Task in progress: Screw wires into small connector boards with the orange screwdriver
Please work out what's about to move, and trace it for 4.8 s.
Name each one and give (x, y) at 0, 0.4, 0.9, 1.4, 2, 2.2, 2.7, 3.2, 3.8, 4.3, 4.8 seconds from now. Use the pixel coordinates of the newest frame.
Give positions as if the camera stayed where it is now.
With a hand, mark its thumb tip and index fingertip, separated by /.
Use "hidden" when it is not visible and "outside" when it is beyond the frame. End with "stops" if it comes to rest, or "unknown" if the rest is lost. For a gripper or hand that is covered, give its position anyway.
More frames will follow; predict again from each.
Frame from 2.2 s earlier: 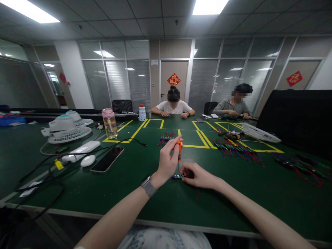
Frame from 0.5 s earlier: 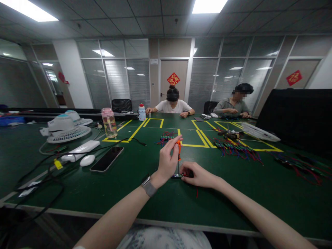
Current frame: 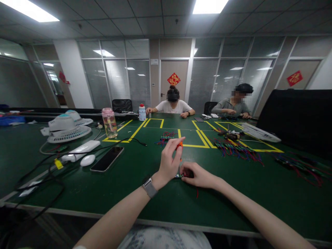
left hand: (180, 147)/(186, 139) (182, 147)/(184, 138) (179, 145)/(183, 137) (178, 146)/(184, 139) (178, 145)/(184, 137) (181, 146)/(184, 137) (180, 145)/(182, 136) (179, 144)/(182, 136) (177, 143)/(181, 135) (176, 144)/(181, 135) (184, 147)/(184, 141)

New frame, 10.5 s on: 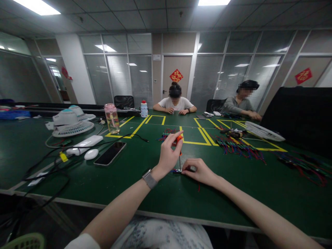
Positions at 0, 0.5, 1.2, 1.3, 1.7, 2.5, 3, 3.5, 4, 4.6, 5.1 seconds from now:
orange screwdriver: (180, 149) (183, 152) (181, 151) (181, 150) (182, 150) (182, 150) (181, 149) (171, 136) (177, 162) (179, 163) (179, 163)
left hand: (182, 141)/(184, 132) (188, 146)/(190, 137) (186, 144)/(188, 136) (184, 143)/(189, 135) (185, 143)/(189, 135) (183, 141)/(187, 133) (184, 142)/(186, 133) (173, 134)/(176, 126) (177, 176)/(186, 162) (178, 174)/(183, 168) (178, 174)/(184, 169)

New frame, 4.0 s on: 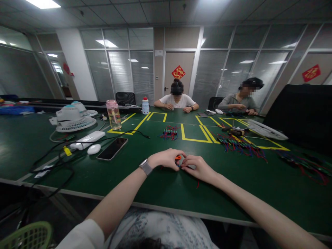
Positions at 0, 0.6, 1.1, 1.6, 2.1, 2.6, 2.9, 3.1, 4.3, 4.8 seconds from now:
orange screwdriver: (178, 158) (180, 159) (180, 160) (180, 159) (179, 156) (176, 152) (177, 159) (181, 159) (193, 163) (199, 156)
small connector board with wires: (180, 167) (180, 166) (180, 165) (181, 165) (185, 160) (188, 156) (191, 157) (192, 155) (214, 148) (215, 146)
small black connector housing: hidden hidden hidden hidden (184, 165) (182, 166) (184, 167) (188, 166) (197, 159) (203, 153)
left hand: (178, 171)/(186, 159) (179, 170)/(184, 164) (179, 170)/(185, 165) (178, 169)/(186, 160) (180, 168)/(187, 155) (180, 161)/(181, 152) (179, 167)/(180, 164) (183, 164)/(184, 163) (195, 166)/(196, 161) (203, 160)/(202, 154)
right hand: (182, 168)/(181, 171) (183, 167)/(181, 170) (183, 167)/(181, 168) (184, 166)/(182, 168) (187, 159)/(185, 161) (192, 156)/(191, 159) (194, 157)/(194, 159) (196, 157)/(195, 159) (215, 149)/(213, 150) (215, 148)/(213, 149)

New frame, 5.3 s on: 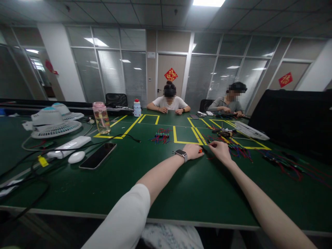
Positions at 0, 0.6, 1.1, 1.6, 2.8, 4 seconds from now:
orange screwdriver: (200, 151) (201, 156) (202, 158) (187, 167) (169, 166) (171, 166)
small connector board with wires: (211, 145) (207, 146) (207, 145) (206, 147) (205, 140) (207, 139)
small black connector housing: (204, 150) (205, 149) (205, 146) (204, 147) (204, 141) hidden
left hand: (205, 154)/(202, 150) (207, 161)/(204, 155) (208, 162)/(206, 156) (195, 173)/(195, 165) (175, 168)/(175, 162) (174, 167)/(175, 162)

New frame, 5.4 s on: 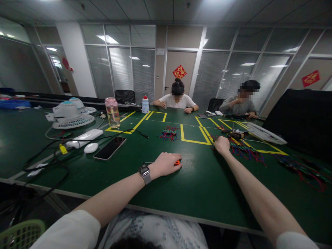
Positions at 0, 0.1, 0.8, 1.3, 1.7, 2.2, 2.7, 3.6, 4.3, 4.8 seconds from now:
orange screwdriver: (178, 163) (178, 163) (178, 163) (178, 162) (178, 163) (174, 140) (171, 143) (175, 146) (182, 148) (185, 149)
small connector board with wires: hidden hidden (175, 133) (177, 134) (183, 139) (178, 160) (177, 165) (176, 167) stops
left hand: (182, 165)/(183, 159) (182, 165)/(183, 160) (182, 165)/(182, 159) (182, 165)/(182, 160) (182, 165)/(182, 161) (175, 139)/(179, 145) (174, 134)/(172, 131) (178, 139)/(176, 135) (187, 143)/(191, 138) (197, 145)/(194, 142)
right hand: (218, 142)/(218, 143) (217, 142)/(218, 143) (184, 138)/(182, 131) (182, 140)/(176, 130) (188, 140)/(182, 134) (180, 163)/(179, 161) (182, 168)/(180, 167) (179, 170)/(178, 170) stops

